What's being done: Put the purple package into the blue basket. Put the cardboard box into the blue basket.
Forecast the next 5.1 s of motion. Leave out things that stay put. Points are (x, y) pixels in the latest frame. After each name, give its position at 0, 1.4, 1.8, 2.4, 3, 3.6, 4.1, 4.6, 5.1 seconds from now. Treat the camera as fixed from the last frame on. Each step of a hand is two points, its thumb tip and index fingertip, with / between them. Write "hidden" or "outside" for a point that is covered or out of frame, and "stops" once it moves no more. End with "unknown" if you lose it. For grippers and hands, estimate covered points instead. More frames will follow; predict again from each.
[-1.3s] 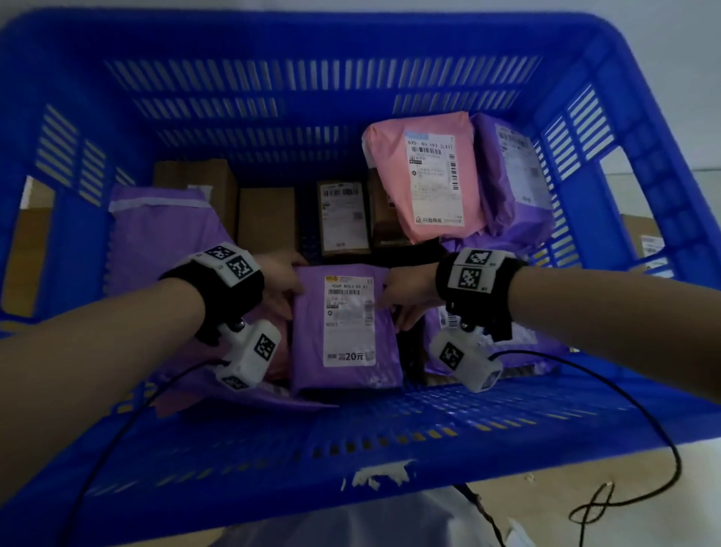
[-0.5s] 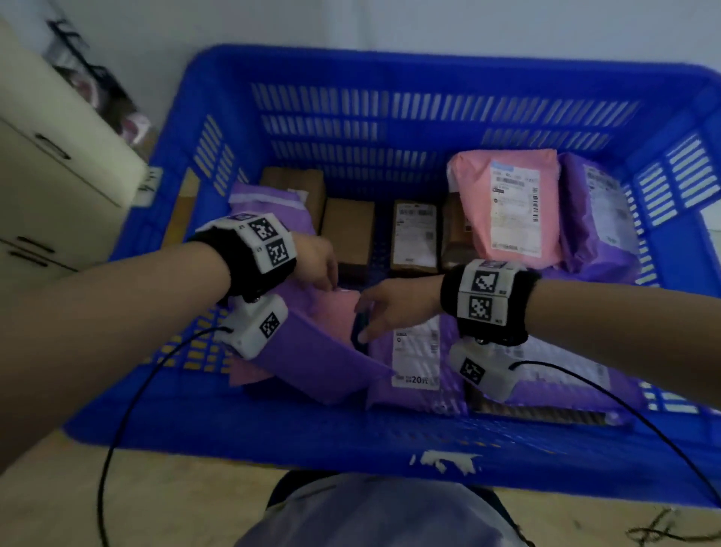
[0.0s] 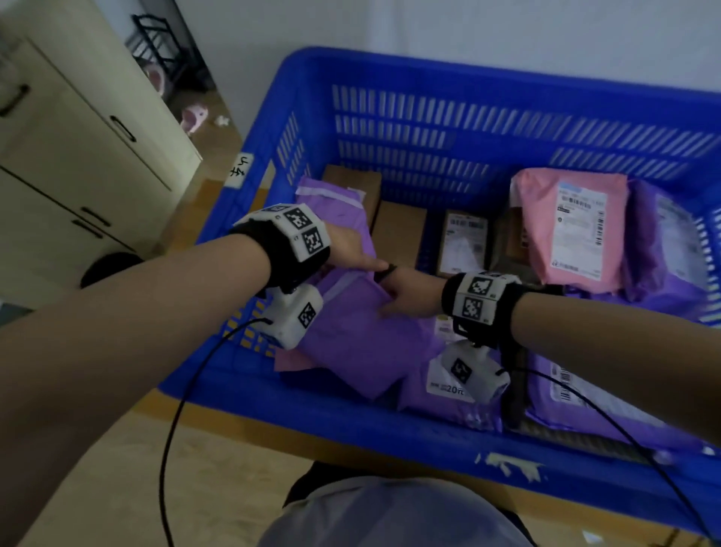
wide purple package: (363, 333) (482, 137) (457, 233) (462, 334) (456, 349) (452, 362) stops
small cardboard box: (399, 233) (399, 233) (399, 233) (399, 233) (399, 233) (400, 231) (410, 235) (426, 227) (447, 177)
left hand: (384, 265)/(343, 277) (426, 148)/(415, 154) (398, 237)/(403, 230) (415, 316)/(421, 319) (425, 325)/(418, 328) (383, 247)/(378, 242) (388, 249)/(384, 243) (380, 228)/(397, 212) (417, 172)/(417, 188)
right hand: (373, 313)/(379, 305) (525, 158)/(563, 79) (496, 233)/(502, 209) (504, 335)/(510, 333) (485, 337)/(501, 346) (410, 258)/(416, 252) (415, 255)/(423, 258) (412, 237)/(422, 245) (477, 190)/(454, 197)

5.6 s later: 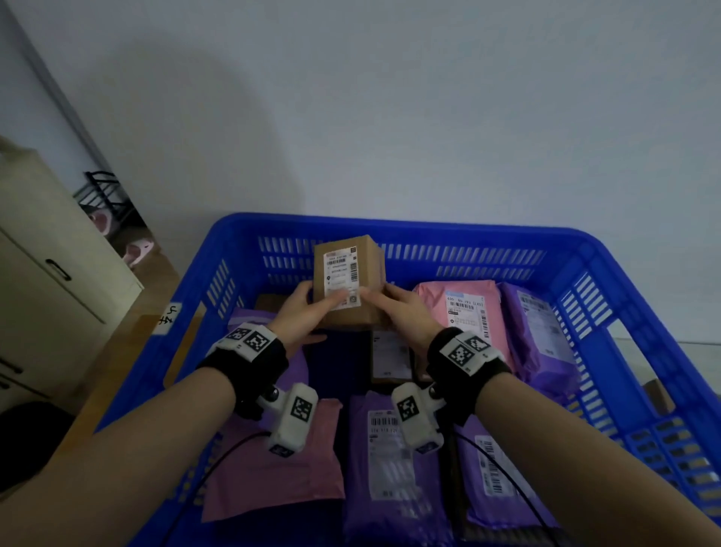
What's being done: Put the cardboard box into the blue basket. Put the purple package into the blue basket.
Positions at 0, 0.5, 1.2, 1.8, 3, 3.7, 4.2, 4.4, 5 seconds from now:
small cardboard box: (349, 282) (363, 330) (390, 325) (383, 330) stops
purple package with white strip: (261, 344) (261, 344) (261, 344) (260, 369) (323, 286) (361, 297) (376, 370) (390, 416) (404, 443)
left hand: (343, 285)/(330, 284) (343, 348)/(344, 327) (368, 353)/(370, 328) (240, 350)/(248, 336) (257, 267)/(294, 287) (332, 308)/(340, 297) (351, 352)/(353, 351) (359, 399)/(364, 393) (377, 432)/(379, 428)
right hand: (363, 289)/(364, 287) (371, 355)/(386, 337) (372, 353)/(386, 320) (280, 377)/(300, 373) (345, 298)/(356, 284) (402, 271)/(415, 239) (420, 361)/(401, 337) (437, 417)/(420, 404) (442, 442)/(432, 432)

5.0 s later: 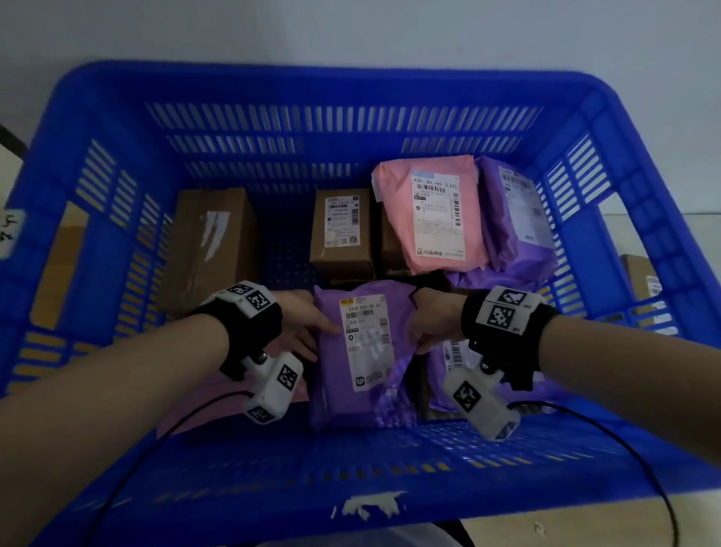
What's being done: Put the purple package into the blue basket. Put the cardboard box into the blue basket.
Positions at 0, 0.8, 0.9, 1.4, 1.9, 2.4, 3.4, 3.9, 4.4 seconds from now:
purple package with white strip: (364, 352) (342, 383) stops
medium taped cardboard box: (208, 248) (155, 252) (156, 252) (187, 239) (183, 249) (165, 254) (183, 251) (171, 294) (171, 294)
flat pink package: (225, 400) (225, 400) (225, 400) (225, 400) (225, 400) (225, 400) (225, 400) (228, 378) (218, 381)
left hand: (338, 337)/(341, 331) (205, 256)/(199, 260) (197, 268)/(190, 262) (191, 222)/(211, 256) (201, 235)/(198, 246) (175, 256)/(188, 242) (206, 276)/(194, 267) (219, 304)/(223, 310) (221, 309)/(228, 306)
right hand: (407, 341)/(397, 331) (276, 275)/(282, 274) (287, 268)/(290, 269) (216, 269)/(240, 270) (210, 274)/(279, 250) (253, 279)/(258, 250) (256, 287)/(259, 274) (284, 338)/(296, 320) (277, 340)/(278, 334)

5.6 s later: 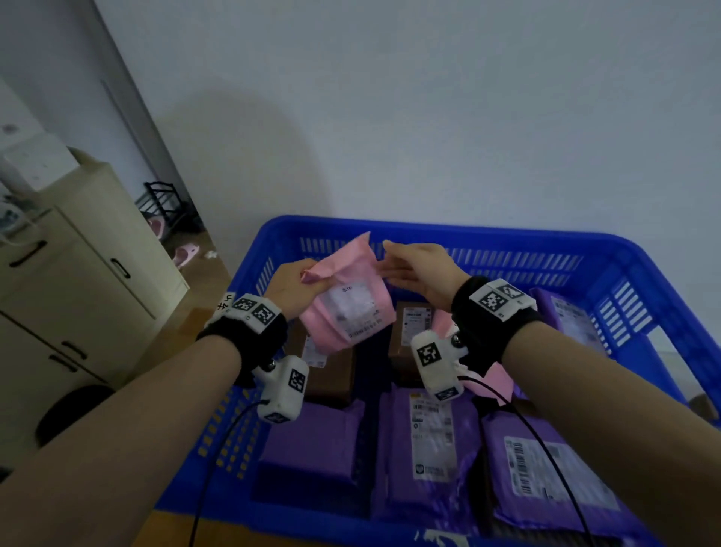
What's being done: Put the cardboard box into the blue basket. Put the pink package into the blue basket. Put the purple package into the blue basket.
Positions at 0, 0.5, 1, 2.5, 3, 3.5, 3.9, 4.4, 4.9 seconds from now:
flat pink package: (346, 297) (347, 291) (352, 341) (327, 331) (328, 338) stops
small thick purple package: (313, 442) (313, 442) (313, 442) (313, 442) (313, 442) (323, 437) (337, 431) (359, 311) (397, 206)
left hand: (337, 280)/(322, 288) (317, 281)/(313, 287) (328, 341)/(320, 327) (292, 345)/(280, 349) (290, 398)/(278, 398) (292, 419)/(285, 423) (300, 412)/(295, 422) (327, 299)/(324, 290) (362, 201)/(347, 201)
right hand: (383, 246)/(380, 258) (383, 294)/(385, 291) (370, 314)/(371, 298) (367, 372)/(370, 356) (347, 399)/(359, 413) (345, 386)/(353, 419) (378, 382)/(376, 418) (412, 295)/(410, 312) (456, 229)/(436, 213)

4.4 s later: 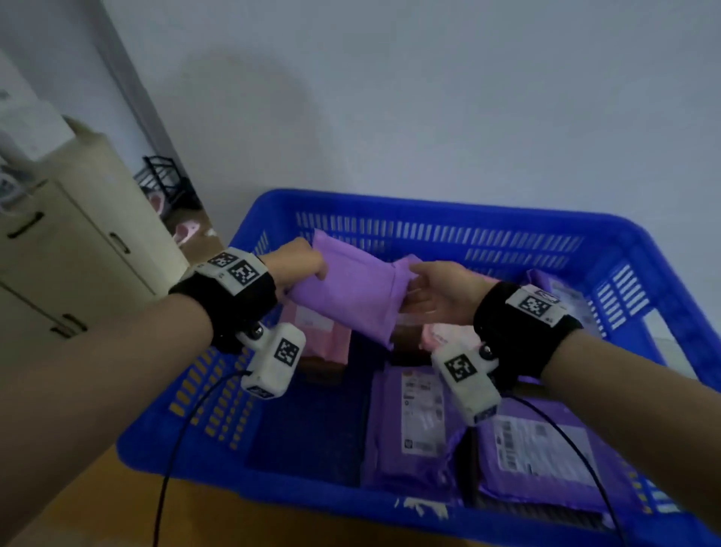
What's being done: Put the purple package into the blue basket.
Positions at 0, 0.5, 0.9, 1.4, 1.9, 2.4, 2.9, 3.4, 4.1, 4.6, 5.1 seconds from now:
small thick purple package: (351, 286) (392, 180) (391, 164) (393, 132) (394, 104) (357, 183) (336, 275) (307, 286) (314, 297) stops
left hand: (319, 274)/(317, 265) (356, 173)/(340, 172) (332, 151)/(348, 161) (315, 123)/(348, 156) (349, 152)/(322, 109) (334, 217)/(311, 190) (309, 292)/(307, 292) (288, 313)/(291, 302) (344, 272)/(351, 265) outside/(701, 267) outside
right hand: (406, 272)/(402, 289) (453, 204)/(433, 188) (458, 229)/(448, 162) (441, 119)/(453, 92) (464, 67)/(460, 95) (407, 188)/(411, 202) (344, 291)/(344, 287) (318, 303)/(320, 294) (379, 277)/(383, 284) outside outside

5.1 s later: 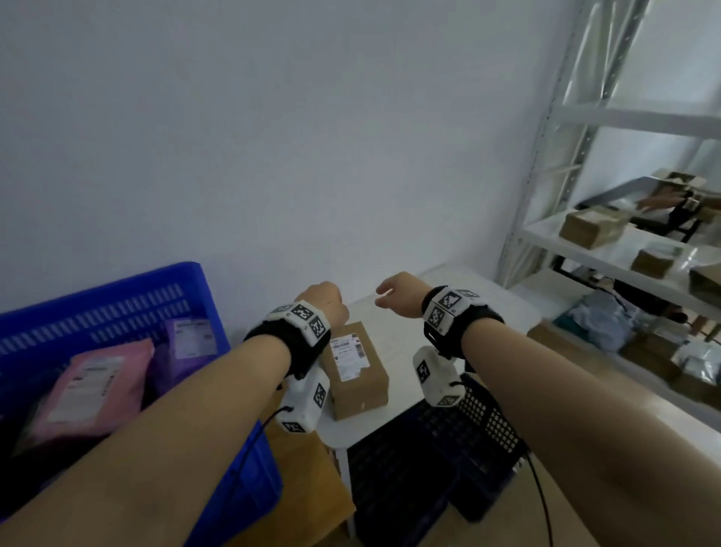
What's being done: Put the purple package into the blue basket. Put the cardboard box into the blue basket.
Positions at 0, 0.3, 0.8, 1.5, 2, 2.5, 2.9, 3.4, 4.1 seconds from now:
large cardboard box: (354, 368) (354, 368) (350, 359) (346, 281) (172, 226) outside outside outside outside
left hand: (337, 306)/(337, 311) (344, 348)/(339, 351) (342, 365)/(329, 373) (344, 307)/(318, 291) (161, 262)/(121, 232) outside outside outside outside
right hand: (375, 299)/(379, 290) (386, 337)/(390, 327) (369, 371)/(378, 363) (365, 301)/(375, 288) (216, 250)/(225, 229) outside outside outside outside

